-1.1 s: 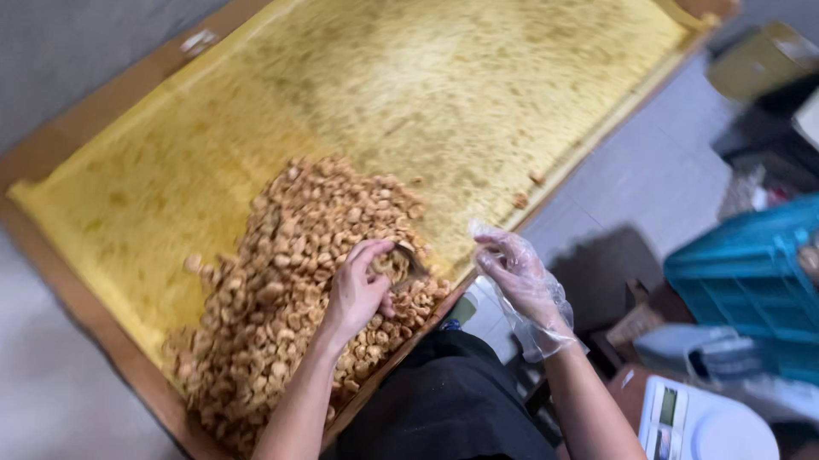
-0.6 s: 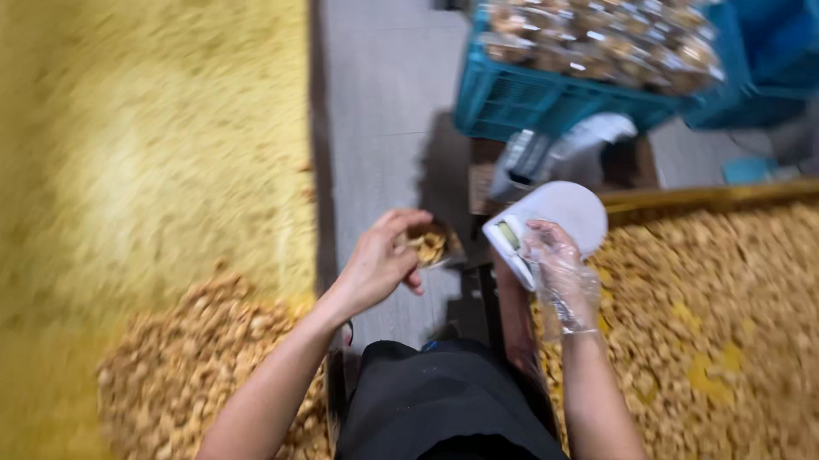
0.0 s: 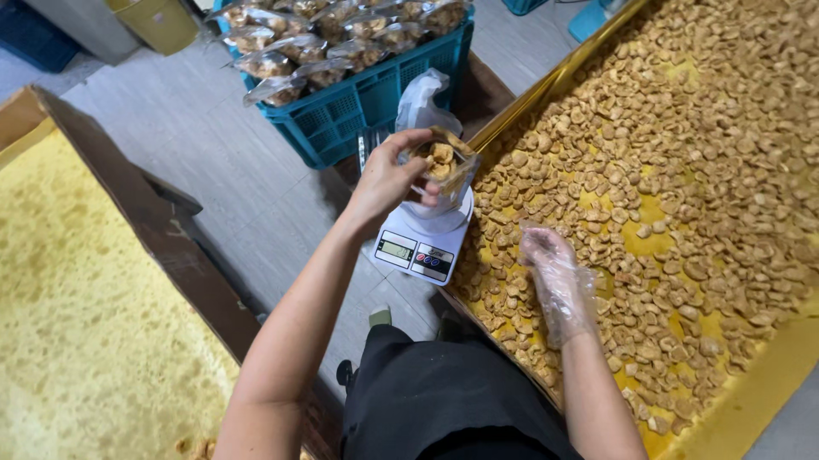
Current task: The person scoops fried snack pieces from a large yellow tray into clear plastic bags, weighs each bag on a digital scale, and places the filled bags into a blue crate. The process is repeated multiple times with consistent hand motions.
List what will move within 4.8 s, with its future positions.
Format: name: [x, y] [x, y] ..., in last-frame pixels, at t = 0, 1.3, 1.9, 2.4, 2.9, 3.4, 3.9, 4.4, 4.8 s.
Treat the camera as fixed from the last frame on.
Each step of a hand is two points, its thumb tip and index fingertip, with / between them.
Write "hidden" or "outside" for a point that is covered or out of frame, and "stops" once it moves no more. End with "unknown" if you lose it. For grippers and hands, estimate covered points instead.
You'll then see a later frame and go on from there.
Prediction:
clear plastic bag of snacks: [439, 170] [443, 174] [464, 144] [460, 162] [453, 158] [445, 263] [431, 286] [431, 285] [435, 280]
left hand: [428, 161]/[434, 136] [441, 184]/[440, 148] [453, 92]/[429, 98] [455, 118]/[476, 105] [449, 133]/[442, 113] [458, 199]/[438, 194] [433, 215]/[420, 207] [434, 211]/[436, 193] [419, 217]/[407, 209]
right hand: [519, 242]/[519, 231] [512, 256]/[514, 247] [486, 203]/[469, 192] [477, 205]/[463, 196] [475, 220]/[461, 211] [495, 203]/[474, 187] [453, 213]/[457, 200] [463, 213]/[450, 201] [473, 210]/[463, 205]

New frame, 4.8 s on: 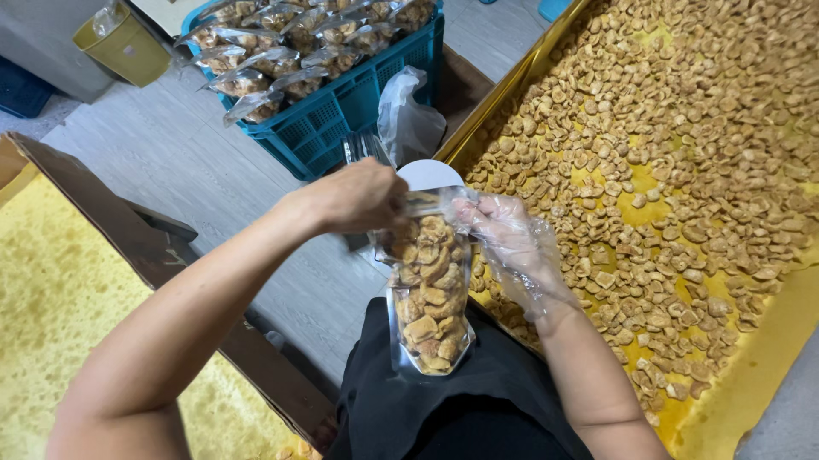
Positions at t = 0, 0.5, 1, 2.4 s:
clear plastic bag of snacks: [427, 284] [421, 282] [338, 132] [289, 8]
left hand: [404, 223]/[391, 216] [410, 209]/[413, 211] [306, 88]/[318, 83] [217, 58]/[220, 62]
right hand: [456, 209]/[445, 205] [452, 207]/[444, 204] [493, 175]/[484, 170] [413, 162]/[409, 161]

